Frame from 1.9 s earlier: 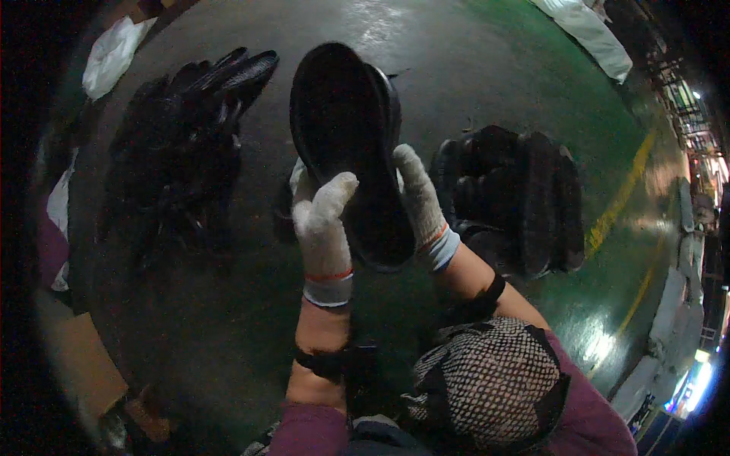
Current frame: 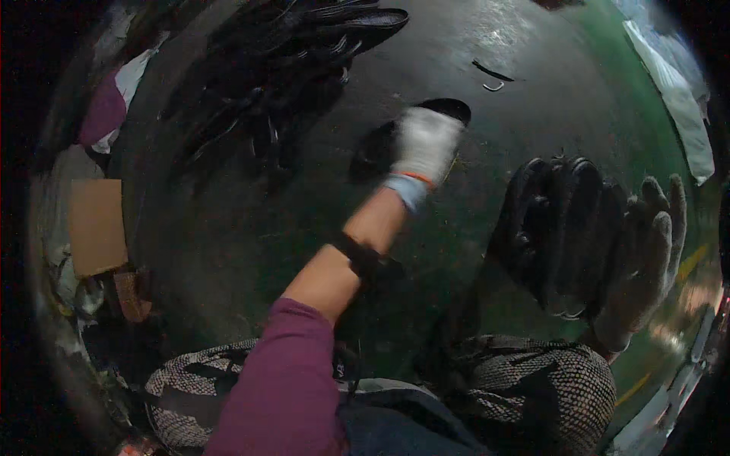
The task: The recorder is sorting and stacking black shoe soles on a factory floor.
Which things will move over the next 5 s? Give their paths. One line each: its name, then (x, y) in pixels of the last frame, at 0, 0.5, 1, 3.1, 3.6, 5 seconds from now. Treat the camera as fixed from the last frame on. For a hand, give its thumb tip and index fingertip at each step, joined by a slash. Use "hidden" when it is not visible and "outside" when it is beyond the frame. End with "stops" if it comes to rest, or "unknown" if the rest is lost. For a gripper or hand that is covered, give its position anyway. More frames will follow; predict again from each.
black shoe sole: hidden (242, 133) (364, 186) (677, 272) (639, 266) (679, 241)
left hand: (452, 135)/(460, 132) (257, 132)/(250, 137) (339, 212)/(339, 206) (597, 95)/(600, 113) (403, 87)/(404, 81) (437, 119)/(436, 76)
right hand: (671, 217)/(673, 187) (614, 183)/(618, 141) (421, 219)/(424, 204) (694, 285)/(708, 249) (648, 283)/(666, 258) (601, 119)/(595, 91)

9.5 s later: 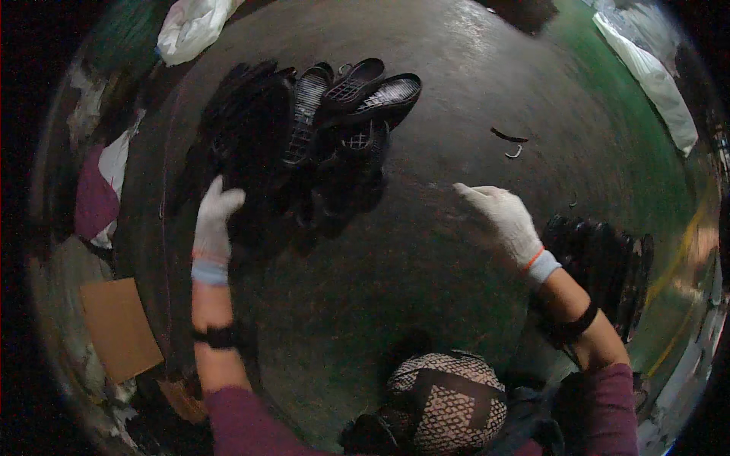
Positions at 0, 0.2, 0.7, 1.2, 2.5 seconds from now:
black shoe sole: hidden hidden hidden (631, 181) (610, 222)
left hand: (239, 197)/(232, 176) (259, 120)/(252, 115) (303, 90)/(282, 87) (495, 172)/(504, 167) (612, 182)/(614, 159)
right hand: (470, 227)/(463, 187) (417, 245)/(408, 195) (444, 162)/(454, 125) (592, 212)/(622, 179) (664, 244)/(652, 212)

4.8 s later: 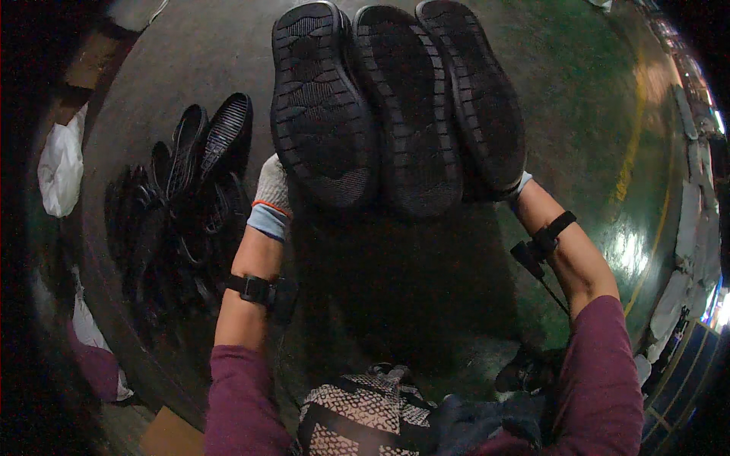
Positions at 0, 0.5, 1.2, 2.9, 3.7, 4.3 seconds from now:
black shoe sole: (323, 108) (305, 111) stops
stack of black shoe soles: (401, 114) (370, 118) stops
black shoe sole: hidden (139, 246) (149, 240) (156, 155) hidden hidden
black shoe sole: hidden hidden hidden (279, 44) (306, 37) (439, 125)
left hand: (293, 147)/(313, 143) (315, 158)/(323, 146) (134, 269)/(118, 265) (161, 197)/(162, 168) (152, 166)/(173, 126) (159, 262)/(155, 256)
right hand: (466, 147)/(461, 150) (543, 110)/(536, 114) (621, 7)/outside (122, 203)/(118, 107) (413, 159)/(377, 113) (410, 122)/(356, 88)

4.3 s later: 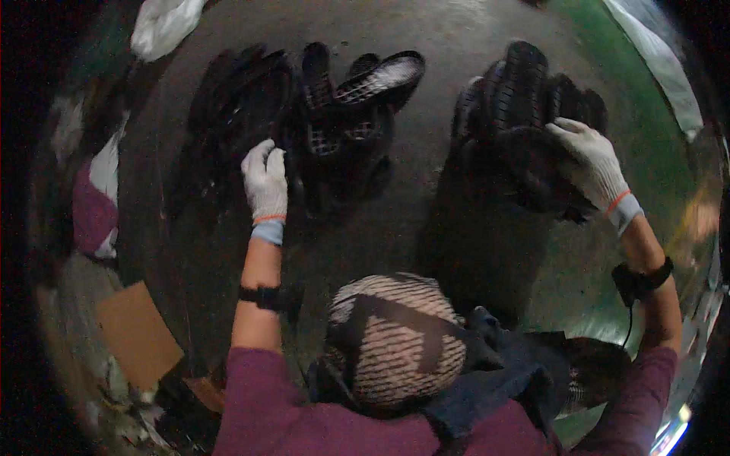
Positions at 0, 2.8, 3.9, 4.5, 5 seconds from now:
black shoe sole: (542, 169) (562, 136) stops
black shoe sole: hidden (534, 95) (550, 66) stops
black shoe sole: hidden hidden hidden (254, 95) (269, 95)
left hand: (278, 151)/(270, 143) (488, 85)/(489, 71) (424, 35)/(406, 25) (240, 114)/(232, 107) (250, 112)/(245, 89)
right hand: (568, 164)/(553, 126) (605, 72)/(589, 37) (600, 108)/(606, 87) (402, 98)/(391, 76) (333, 145)/(330, 136)

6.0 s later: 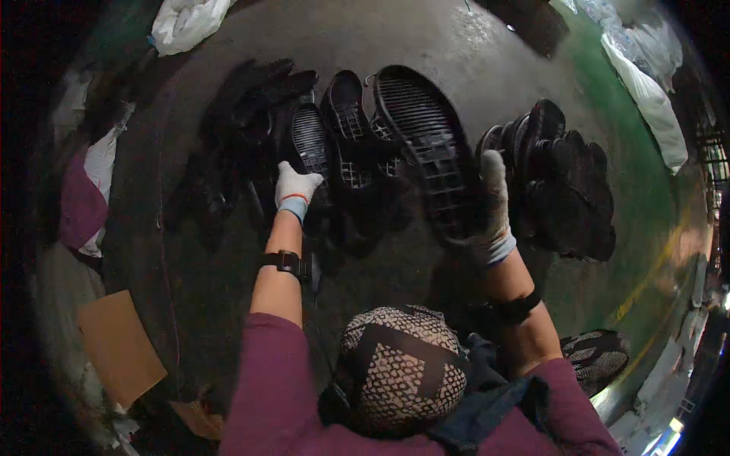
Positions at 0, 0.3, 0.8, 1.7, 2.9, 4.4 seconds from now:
black shoe sole: (431, 148) (450, 114) (415, 118) (581, 99) (581, 132) (581, 132)
black shoe sole: (311, 148) (324, 121) (423, 124) (590, 116) hidden hidden
black shoe sole: (417, 116) (417, 116) (417, 116) (417, 116) (427, 104) (488, 89)
black shoe sole: (346, 108) (346, 108) (346, 108) (346, 108) (346, 108) (463, 98)
left hand: (320, 170)/(289, 155) (322, 144)/(326, 142) (390, 133)/(408, 152) (560, 47)/(562, 46) (399, 99)/(383, 92) (464, 127)/(464, 127)
right hand: (488, 149)/(437, 136) (473, 130)/(446, 106) (410, 145)/(441, 118) (626, 137)/(628, 123) (462, 106)/(461, 90) (472, 122)/(497, 101)

